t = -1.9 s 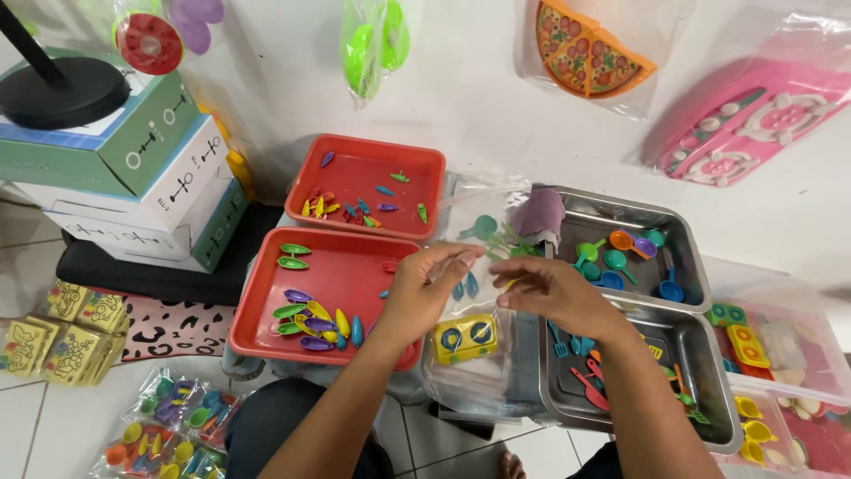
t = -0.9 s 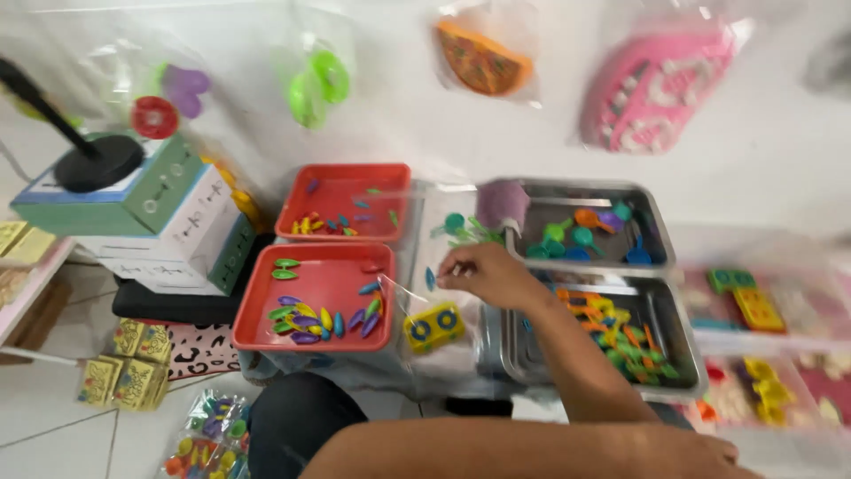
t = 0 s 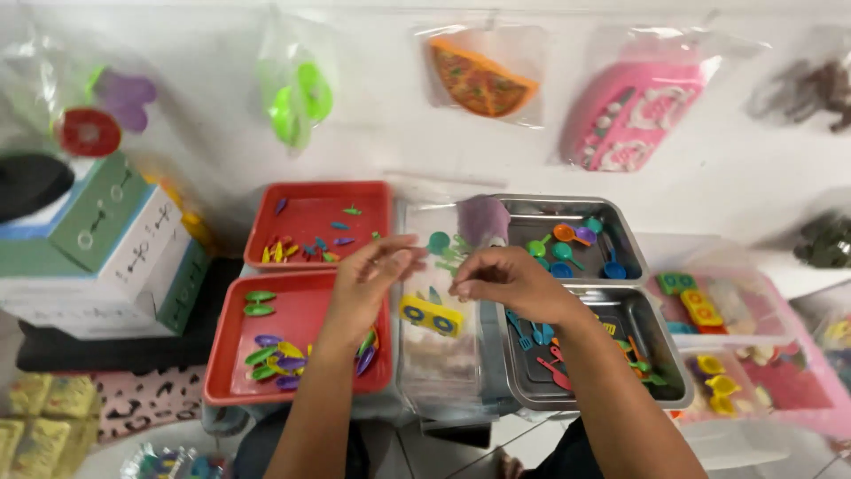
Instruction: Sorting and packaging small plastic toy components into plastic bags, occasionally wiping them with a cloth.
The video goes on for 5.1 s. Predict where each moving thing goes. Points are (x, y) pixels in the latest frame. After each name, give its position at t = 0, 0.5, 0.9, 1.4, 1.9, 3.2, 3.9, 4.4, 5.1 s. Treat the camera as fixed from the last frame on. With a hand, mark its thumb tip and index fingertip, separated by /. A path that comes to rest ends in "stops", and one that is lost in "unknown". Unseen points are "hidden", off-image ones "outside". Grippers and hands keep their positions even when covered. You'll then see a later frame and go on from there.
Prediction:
clear plastic bag with yellow toy stove: (436, 293) (413, 290) (430, 297) (439, 308) (481, 300) (457, 341) (446, 344) stops
green plastic toy utensil set: (456, 253) (456, 253) (456, 253) (525, 233) (555, 345) (520, 231) (486, 267) (501, 248) (479, 264)
left hand: (410, 255)/(415, 240) (398, 260)/(406, 243) (413, 272)/(425, 254) (434, 278)/(443, 243) (465, 328)/(489, 276) (467, 296)/(475, 291) (449, 295)/(452, 288) (463, 295)/(466, 286) (455, 293)/(456, 284)
right hand: (464, 288)/(460, 287) (466, 259)/(460, 234) (468, 234)/(464, 223) (551, 233)/(543, 221) (559, 314)/(553, 309) (538, 225)/(536, 223) (509, 257)/(503, 261) (513, 246)/(509, 242) (488, 256)/(488, 255)

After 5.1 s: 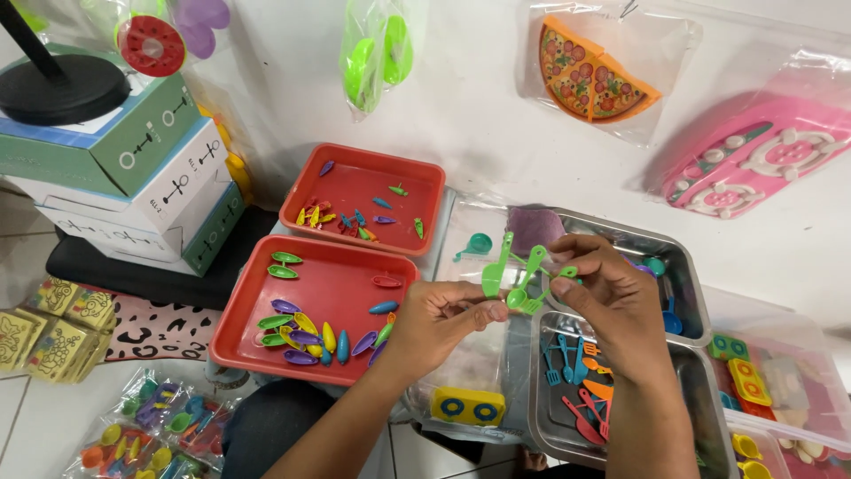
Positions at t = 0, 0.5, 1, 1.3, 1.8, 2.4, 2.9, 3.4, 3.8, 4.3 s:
green plastic toy utensil set: (521, 278) (522, 289) (545, 281) (542, 282) (536, 289) (578, 280) (541, 281) (561, 284) (568, 290) (546, 285)
left hand: (502, 313)/(504, 303) (502, 314)/(504, 307) (515, 334)/(523, 315) (516, 341)/(521, 312) (513, 330)/(517, 306) (516, 327)/(524, 296) (511, 332)/(517, 296) (511, 335)/(521, 298) (509, 333)/(514, 295) (513, 337)/(513, 292)
right hand: (550, 281)/(551, 280) (545, 294)/(545, 272) (557, 277)/(559, 273) (552, 279)/(554, 279) (555, 298)/(559, 287) (591, 285)/(589, 276) (564, 288)/(584, 243) (587, 289)/(606, 266) (592, 298)/(616, 282) (565, 281)/(580, 262)

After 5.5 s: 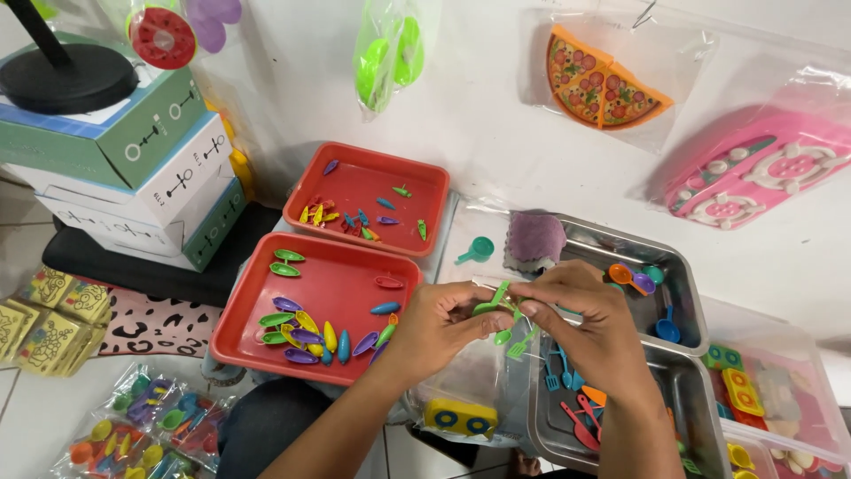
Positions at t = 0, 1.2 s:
clear plastic bag with yellow toy stove: (471, 378) (490, 335)
green plastic toy utensil set: (511, 321) (519, 286)
right hand: (526, 306)/(515, 284) (551, 295)/(554, 276)

